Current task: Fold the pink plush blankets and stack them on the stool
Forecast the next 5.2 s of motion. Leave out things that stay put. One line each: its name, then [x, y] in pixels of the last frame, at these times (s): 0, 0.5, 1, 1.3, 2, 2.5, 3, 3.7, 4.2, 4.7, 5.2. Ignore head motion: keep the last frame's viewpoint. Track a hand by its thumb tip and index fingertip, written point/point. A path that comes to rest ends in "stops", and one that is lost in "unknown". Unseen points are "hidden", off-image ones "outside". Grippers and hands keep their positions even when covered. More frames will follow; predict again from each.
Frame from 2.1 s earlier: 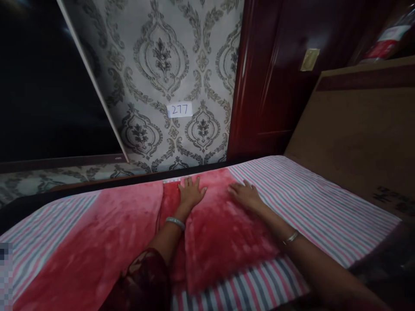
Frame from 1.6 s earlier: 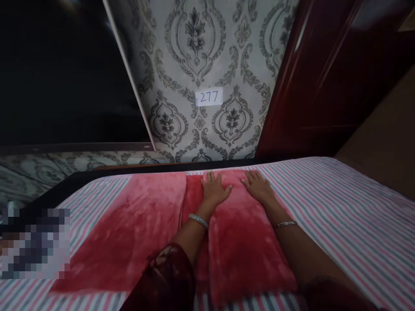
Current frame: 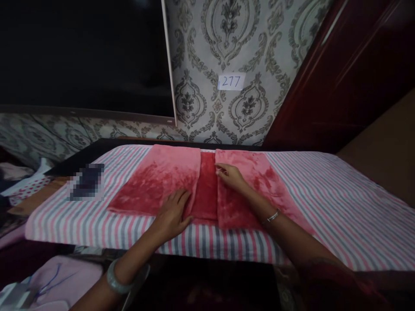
pink plush blanket: [206, 186] [205, 188] [205, 189] [204, 188] [207, 193] [208, 194] [207, 190] [207, 186] stops
left hand: [192, 213]/[193, 193] [178, 214]/[189, 200] [181, 210]/[191, 200] [183, 212]/[193, 201] [176, 183]/[172, 169] [170, 158]/[165, 152] [169, 155]/[165, 149] [162, 154]/[156, 149] [143, 182]/[142, 181] [139, 184]/[134, 178] [138, 187]/[134, 179]

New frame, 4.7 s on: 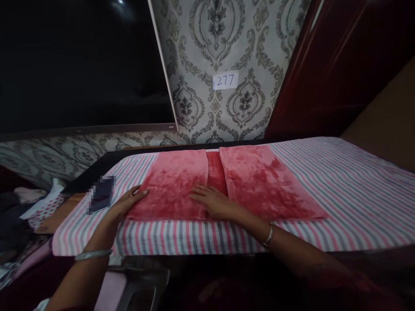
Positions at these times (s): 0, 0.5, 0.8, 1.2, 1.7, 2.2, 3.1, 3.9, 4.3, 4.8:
left hand: [150, 190]/[144, 186] [149, 193]/[145, 186] [150, 191]/[142, 182] [201, 204]/[199, 203] [189, 193]/[189, 195] [204, 184]/[199, 188] [201, 167]/[196, 172] [195, 167]/[194, 161] [194, 169]/[193, 163] [164, 153]/[160, 156]
right hand: [206, 206]/[188, 197] [206, 198]/[196, 198] [210, 193]/[208, 193] [208, 192]/[199, 188] [207, 208]/[196, 203] [202, 208]/[197, 208] [207, 199]/[199, 201] [201, 170]/[199, 162] [202, 165]/[201, 156] [200, 155]/[203, 150]

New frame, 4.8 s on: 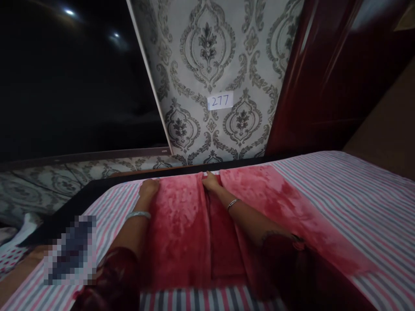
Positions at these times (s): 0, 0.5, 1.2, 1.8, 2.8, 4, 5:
pink plush blanket: [222, 225] [224, 230] [223, 227] [221, 222] [221, 213] [221, 220] [219, 215]
left hand: [159, 180]/[154, 183] [154, 182]/[151, 186] [165, 179]/[159, 175] [201, 197]/[199, 182] [203, 195]/[201, 182] [201, 190]/[200, 180] [206, 181]/[203, 172]
right hand: [200, 180]/[202, 173] [201, 177]/[203, 183] [201, 180]/[203, 184] [202, 187]/[200, 175] [205, 246]/[205, 206] [215, 258]/[204, 250] [216, 268]/[203, 247]

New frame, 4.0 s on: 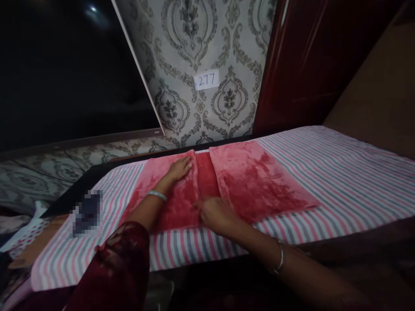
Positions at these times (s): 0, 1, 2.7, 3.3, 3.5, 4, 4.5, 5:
pink plush blanket: [207, 186] [206, 183] [203, 191] [202, 193] [204, 195] [204, 194] [204, 189] [204, 187]
left hand: [191, 165]/[190, 157] [195, 158]/[193, 152] [213, 146]/[208, 146] [206, 150]/[202, 147] [208, 148]/[203, 144] [227, 152]/[217, 148] [237, 157]/[225, 149] [239, 172]/[226, 160]
right hand: [200, 208]/[192, 205] [200, 214]/[191, 202] [246, 141]/[246, 136] [242, 148]/[242, 144] [243, 148]/[242, 144] [242, 148]/[242, 144] [249, 146]/[249, 139] [254, 164]/[253, 155]

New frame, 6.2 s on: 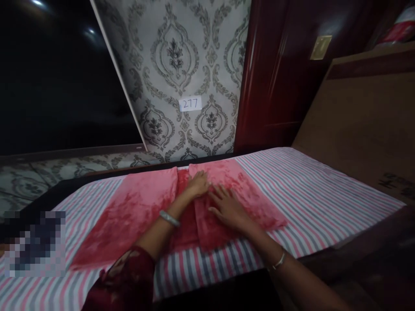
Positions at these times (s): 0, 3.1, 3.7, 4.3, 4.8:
left hand: [210, 182]/[208, 173] [174, 180]/[171, 174] [182, 178]/[179, 171] [134, 190]/[129, 185] [120, 211]/[111, 217]
right hand: [209, 209]/[208, 193] outside [158, 252]/[162, 221] [157, 240]/[160, 216] [154, 245]/[156, 221]

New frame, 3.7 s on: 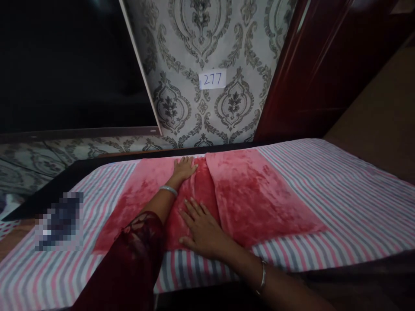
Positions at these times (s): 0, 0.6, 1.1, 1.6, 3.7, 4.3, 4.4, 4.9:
pink plush blanket: [204, 199] [205, 198] [204, 197] [207, 195] [253, 188] [244, 172] [240, 150] [229, 199]
left hand: [197, 166]/[193, 159] [147, 176]/[141, 170] [135, 199]/[126, 203] [144, 159]/[142, 143] unknown
right hand: [177, 244]/[179, 211] [176, 232]/[177, 207] [173, 237]/[173, 211] [130, 219]/[127, 171] [306, 196]/[292, 193] [338, 132]/[316, 109] [332, 114]/[317, 86] [288, 240]/[272, 223]

